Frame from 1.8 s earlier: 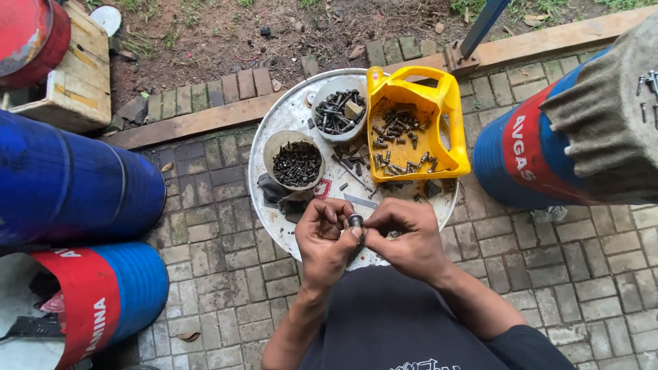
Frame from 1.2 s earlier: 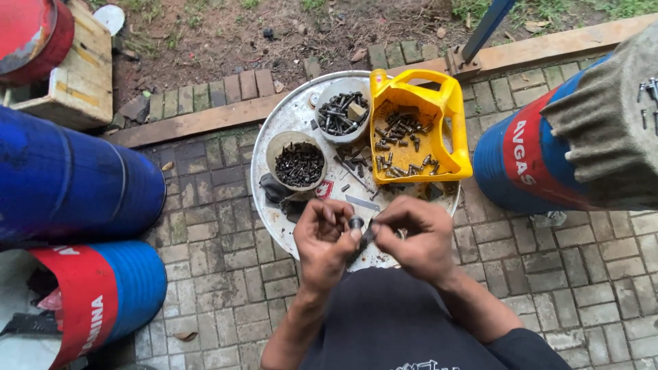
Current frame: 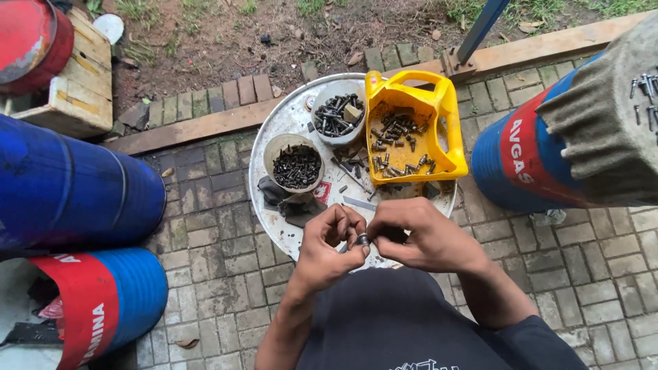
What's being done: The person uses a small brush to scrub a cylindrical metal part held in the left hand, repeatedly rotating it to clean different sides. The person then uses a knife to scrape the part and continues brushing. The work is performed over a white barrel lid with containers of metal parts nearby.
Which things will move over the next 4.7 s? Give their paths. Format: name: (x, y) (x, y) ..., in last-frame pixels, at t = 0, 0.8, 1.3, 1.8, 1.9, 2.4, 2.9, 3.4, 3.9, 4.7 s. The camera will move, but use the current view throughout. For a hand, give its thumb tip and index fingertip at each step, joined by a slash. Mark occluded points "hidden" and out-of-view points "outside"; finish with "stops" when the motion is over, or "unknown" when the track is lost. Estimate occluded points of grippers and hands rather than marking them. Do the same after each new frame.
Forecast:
small cylindrical metal part: (363, 241) (362, 238) (360, 237) (361, 236) (359, 236) (353, 230) (364, 255) (348, 268) (306, 238) (279, 239)
flat silver knife blade: (360, 203) (360, 203) (360, 203) (360, 203) (360, 203) (360, 203) (360, 203) (360, 203) (360, 203) (352, 192)
left hand: (368, 247)/(341, 238) (367, 244)/(333, 234) (365, 242)/(334, 234) (366, 241)/(335, 235) (365, 239)/(332, 234) (352, 234)/(323, 235) (371, 265)/(333, 261) (356, 280)/(318, 271) (295, 239)/(305, 228) (269, 230)/(281, 228)
right hand: (372, 234)/(368, 239) (371, 233)/(364, 238) (379, 229)/(373, 230) (371, 227)/(368, 232) (369, 232)/(368, 235) (365, 235)/(364, 241) (375, 255)/(373, 256) (366, 259)/(368, 260) (349, 235)/(347, 221) (367, 199)/(368, 187)

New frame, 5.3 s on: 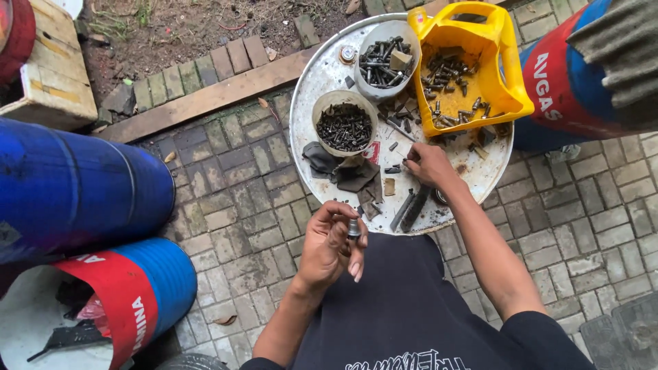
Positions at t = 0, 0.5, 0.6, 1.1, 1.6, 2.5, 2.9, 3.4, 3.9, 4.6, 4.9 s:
small cylindrical metal part: (353, 229) (361, 226) (366, 218) (369, 212) (375, 223) (370, 239) (371, 240) (372, 241) (375, 246) (378, 252) (379, 261)
flat silver knife blade: (411, 165) (419, 148) (431, 165) (442, 146) (455, 142) (443, 159) (455, 157) (454, 161) (464, 168) (481, 189) (472, 204)
left hand: (341, 222)/(355, 216) (348, 218)/(363, 210) (356, 213)/(366, 205) (376, 227)/(384, 201) (383, 239)/(372, 211) (379, 263)/(376, 226) (377, 266)/(375, 227) (381, 269)/(379, 229) (382, 272)/(380, 232) (379, 270)/(380, 238) (378, 277)/(383, 249)
right hand: (408, 163)/(410, 161) (410, 162)/(412, 153) (410, 185)/(409, 176) (404, 203)/(379, 203) (391, 204)/(382, 209) (405, 238)/(393, 226) (411, 245)/(395, 224) (408, 246)/(397, 229) (404, 245)/(396, 233) (410, 254)/(399, 242) (405, 259)/(393, 253)

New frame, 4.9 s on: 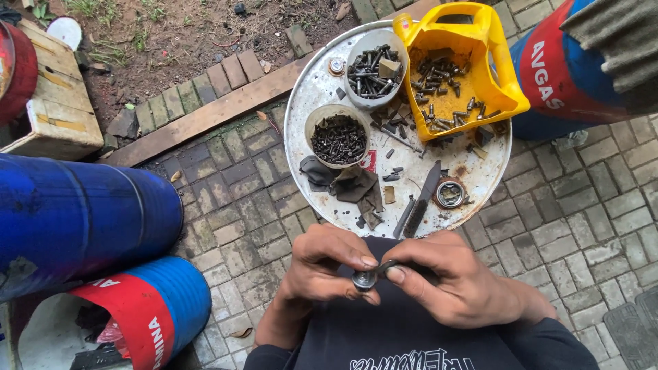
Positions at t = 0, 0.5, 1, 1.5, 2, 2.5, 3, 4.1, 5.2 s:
flat silver knife blade: (389, 266) (386, 270) (380, 269) (380, 269) (374, 269) (375, 270) (374, 272) (385, 256) (385, 262)
left hand: (365, 295)/(368, 266) (369, 303)/(371, 269) (362, 300)/(359, 265) (363, 299)/(358, 260) (361, 294)/(354, 254) (362, 290)/(355, 255) (361, 291)/(358, 254) (372, 287)/(368, 252) (376, 287)/(371, 251)
right hand: (390, 275)/(380, 268) (386, 278)/(382, 285) (382, 277)/(374, 279) (381, 277)/(375, 263) (381, 272)/(370, 251) (386, 281)/(372, 247) (386, 283)/(372, 252) (381, 263)/(378, 261) (389, 269)/(383, 261)

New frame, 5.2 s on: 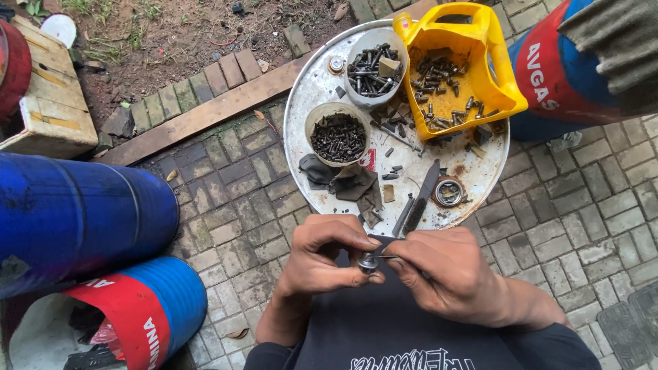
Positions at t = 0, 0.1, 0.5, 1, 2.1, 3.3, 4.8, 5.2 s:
small cylindrical metal part: (367, 262) (367, 262) (366, 263) (368, 264) (358, 252) (357, 245) (352, 254) (363, 265)
flat silver knife blade: (389, 257) (388, 257) (388, 258) (389, 258) (375, 256) (371, 248) (393, 258) (380, 272)
left hand: (380, 282)/(375, 246) (380, 282)/(373, 247) (381, 280)/(375, 247) (377, 275)/(374, 249) (366, 259)/(355, 237) (359, 244)/(357, 230) (369, 264)/(355, 236) (372, 273)/(366, 246)
right hand: (393, 264)/(386, 256) (392, 265)/(387, 256) (393, 264)/(387, 254) (394, 262)/(390, 255) (380, 269)/(371, 240) (377, 259)/(368, 235) (401, 270)/(389, 244) (390, 284)/(377, 257)

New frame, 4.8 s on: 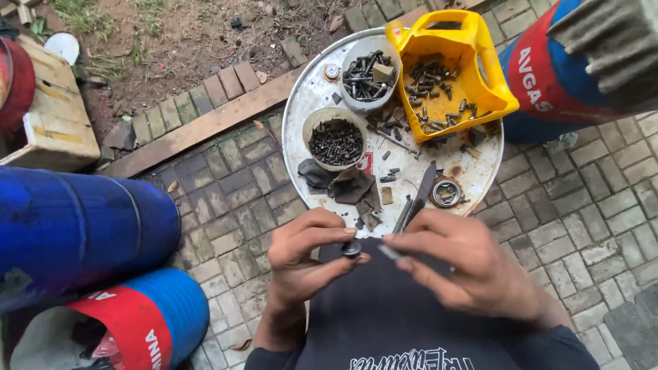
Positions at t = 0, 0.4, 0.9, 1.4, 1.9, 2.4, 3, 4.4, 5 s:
small cylindrical metal part: (351, 249) (361, 259) (360, 260) (358, 261) (325, 284) (361, 256) (364, 258) (369, 265) (371, 266)
flat silver knife blade: (391, 252) (379, 265) (376, 263) (372, 261) (413, 212) (384, 251) (384, 253) (385, 254) (391, 252)
left hand: (368, 258)/(353, 231) (370, 267)/(364, 240) (368, 266)/(363, 242) (362, 265)/(360, 246) (343, 286)/(323, 266) (375, 266)/(366, 239) (376, 268)/(370, 245) (377, 275)/(373, 249) (376, 276)/(378, 251)
right hand: (399, 263)/(386, 238) (388, 276)/(375, 249) (385, 274)/(375, 249) (380, 270)/(369, 250) (416, 222)/(410, 205) (389, 251)/(382, 248) (385, 251)/(378, 248) (389, 259)/(387, 251) (386, 260)/(388, 259)

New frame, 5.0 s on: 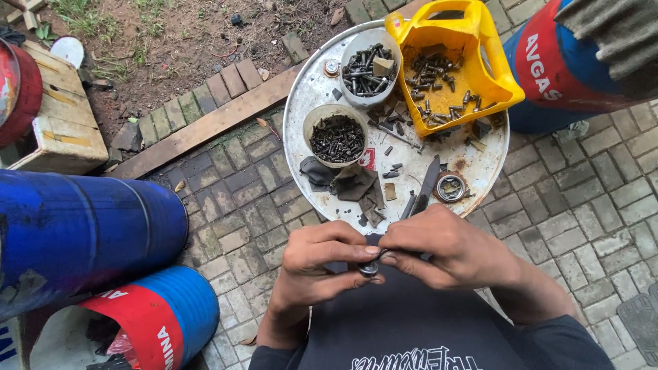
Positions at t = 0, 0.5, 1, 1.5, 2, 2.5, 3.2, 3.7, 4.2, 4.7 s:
small cylindrical metal part: (368, 267) (364, 246) (397, 264) (469, 265) (519, 254) (516, 230) (503, 214) (488, 196) (485, 205) (493, 215)
flat silver knife blade: (389, 252) (379, 236) (427, 240) (473, 244) (532, 240) (530, 226) (515, 212) (496, 202) (508, 209) (503, 215)
left hand: (373, 277)/(375, 252) (374, 254)/(369, 234) (407, 268)/(400, 253) (482, 268)/(474, 248) (532, 255)/(516, 236) (523, 229)/(515, 215) (502, 211)/(498, 203) (484, 198)/(485, 190) (488, 208)/(480, 201) (496, 213)/(487, 206)
right hand: (383, 261)/(386, 259) (378, 236)/(388, 242) (406, 256)/(425, 253) (471, 252)/(476, 259) (565, 244)/(502, 234) (546, 235)/(508, 205) (524, 222)/(497, 191) (505, 211)/(485, 182) (519, 218)/(492, 193) (514, 224)/(488, 196)

